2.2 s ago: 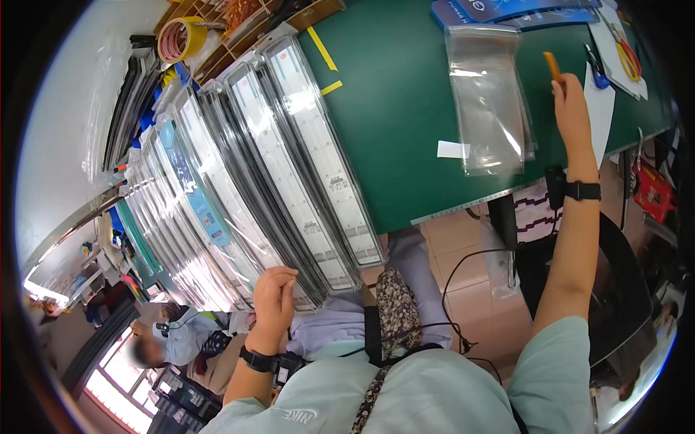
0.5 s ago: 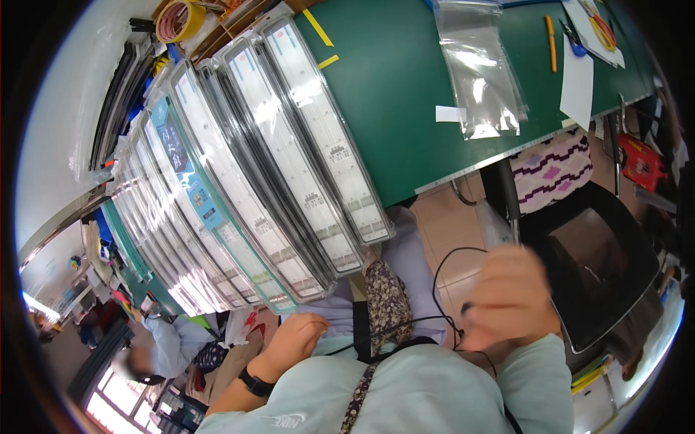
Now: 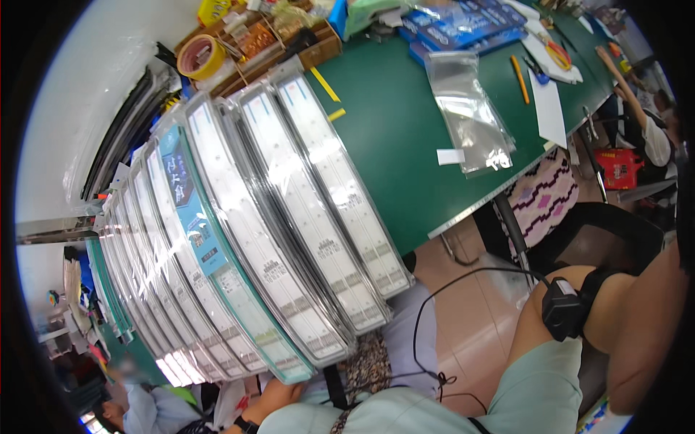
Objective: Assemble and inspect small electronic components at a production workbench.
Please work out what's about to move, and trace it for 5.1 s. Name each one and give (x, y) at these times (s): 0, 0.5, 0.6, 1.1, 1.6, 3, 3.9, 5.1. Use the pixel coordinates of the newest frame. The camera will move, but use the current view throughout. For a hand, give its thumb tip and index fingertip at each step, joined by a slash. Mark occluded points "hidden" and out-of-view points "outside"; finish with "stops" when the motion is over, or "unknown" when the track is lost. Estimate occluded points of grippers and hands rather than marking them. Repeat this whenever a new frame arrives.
left hand: (306, 384)/(307, 379) (290, 386)/(291, 382) (291, 394)/(292, 391) outside outside outside stops

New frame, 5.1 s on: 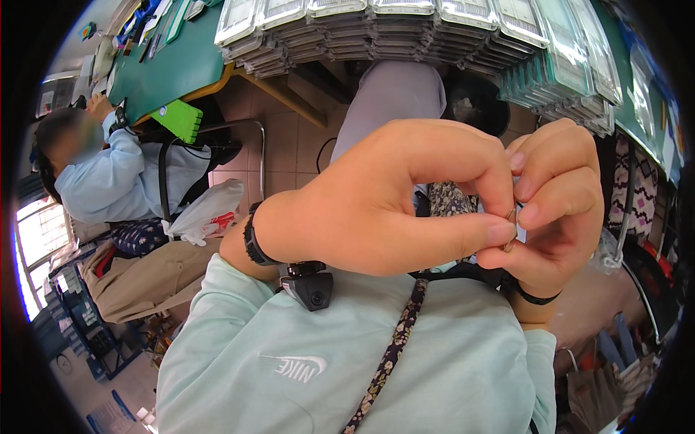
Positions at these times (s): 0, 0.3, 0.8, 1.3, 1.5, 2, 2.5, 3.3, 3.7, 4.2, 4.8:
small metal wire ring: (511, 229) (513, 225) (512, 224) (517, 204) (516, 204) (519, 213) (515, 204) (509, 203) (507, 187) (501, 190) (496, 188)
left hand: (481, 235)/(483, 230) (483, 230)/(491, 222) (491, 227)/(506, 213) (498, 218)/(509, 205) (493, 214)/(502, 205) (505, 226)/(503, 214) (506, 212)/(503, 207) (496, 216)/(492, 209) (491, 197)/(496, 193) (495, 199)/(498, 190) (490, 194)/(487, 182)
right hand: (461, 267)/(522, 225) (467, 263)/(515, 187) (470, 260)/(508, 193) (469, 244)/(513, 179) (477, 236)/(527, 169) (471, 251)/(523, 197) (477, 249)/(518, 172) (472, 242)/(509, 168) (472, 213)/(520, 172) (468, 213)/(515, 181) (459, 221)/(498, 159)

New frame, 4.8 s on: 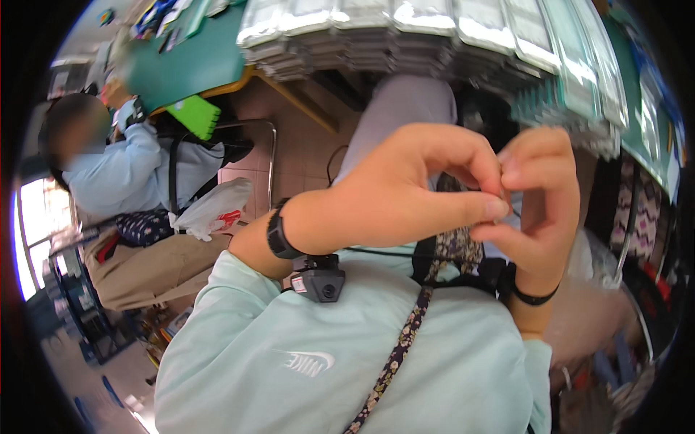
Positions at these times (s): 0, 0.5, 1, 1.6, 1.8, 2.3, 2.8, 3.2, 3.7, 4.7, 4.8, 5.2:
small metal wire ring: (503, 208) (499, 206) hidden hidden hidden hidden hidden hidden hidden hidden hidden (507, 310)
left hand: (498, 214)/(496, 202) (485, 217)/(478, 208) (479, 229)/(475, 220) (427, 284)/(425, 273) (421, 297)/(415, 290) (369, 246)/(359, 238) (348, 179)/(344, 179) (382, 188)/(378, 187) (391, 195)/(390, 194) (401, 188)/(401, 190) (418, 195)/(418, 198) (482, 307)/(495, 309)
right hand: (468, 237)/(507, 182) (467, 229)/(498, 191) (457, 235)/(487, 210) (427, 291)/(434, 289) (420, 310)/(425, 308) (404, 311)/(415, 311) (492, 277)/(510, 268) (505, 260)/(518, 245) (513, 256)/(523, 241) (490, 253)/(497, 239) (487, 259)/(494, 246) (462, 318)/(512, 309)

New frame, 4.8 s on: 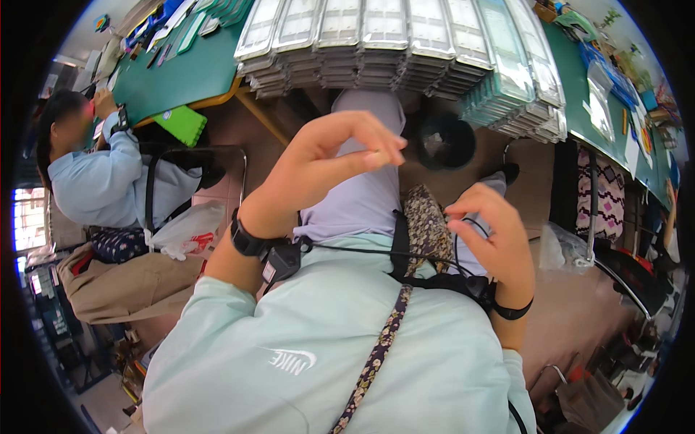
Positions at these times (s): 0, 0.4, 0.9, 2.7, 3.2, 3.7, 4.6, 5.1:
small metal wire ring: hidden (465, 193) (468, 194) (409, 258) (410, 276) (414, 272) (416, 250) (425, 247)
left hand: (381, 159)/(381, 162) (445, 199)/(455, 195) (447, 202)/(459, 196) (393, 253)/(389, 254) (395, 279)/(388, 278) (401, 279)/(387, 273) (409, 256)/(400, 247) (404, 251)/(405, 247)
right hand: (451, 227)/(455, 213) (435, 237)/(473, 206) (431, 210)/(467, 195) (382, 263)/(428, 231) (377, 302)/(421, 264) (386, 279)/(427, 267) (397, 257)/(432, 252) (413, 254)/(459, 251)

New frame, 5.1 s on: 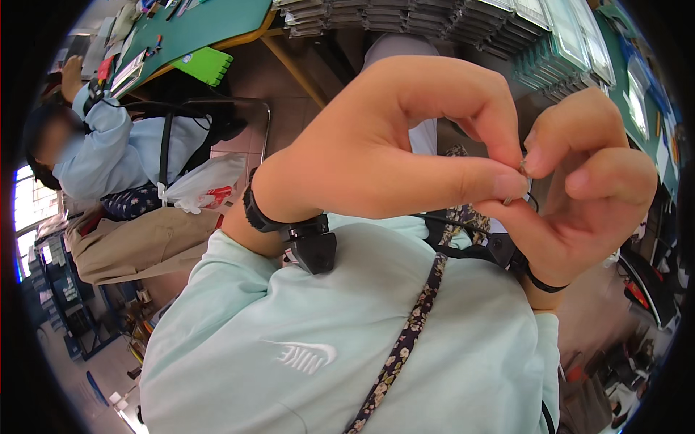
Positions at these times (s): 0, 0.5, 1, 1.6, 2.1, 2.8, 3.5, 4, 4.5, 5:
small metal wire ring: (518, 182) (517, 183) (514, 187) (525, 193) (554, 217) (567, 217) (566, 213) (558, 208) (559, 217) (553, 211)
left hand: (488, 188)/(493, 180) (493, 193)/(491, 180) (489, 193)/(491, 182) (512, 203)/(502, 185) (527, 225)/(509, 205) (533, 218)/(513, 202) (536, 221)/(522, 199) (530, 215)/(511, 194) stops
right hand: (491, 197)/(577, 182) (484, 205)/(562, 194) (482, 199)/(564, 196) (482, 208)/(569, 210) (555, 245)/(604, 197) (562, 227)/(612, 219) (553, 213)/(600, 229) (540, 207)/(600, 230) (539, 224)/(598, 235) (533, 211)/(590, 237)

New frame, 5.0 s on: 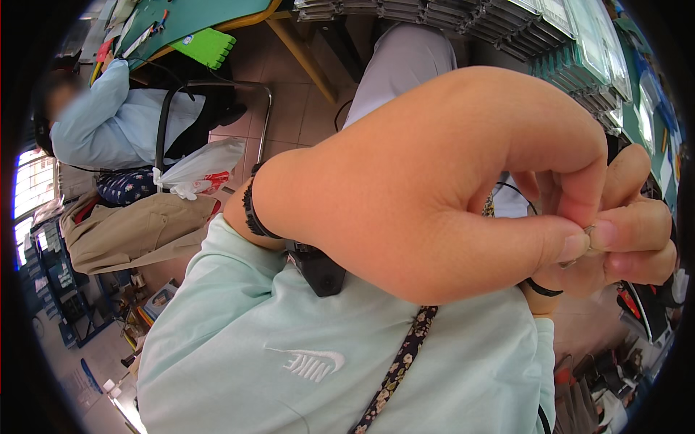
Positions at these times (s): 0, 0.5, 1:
left hand: (566, 250)/(546, 222) (554, 257)/(538, 230) (560, 259)/(544, 232)
right hand: (559, 233)/(610, 267) (560, 260)/(625, 247) (565, 273)/(614, 262)

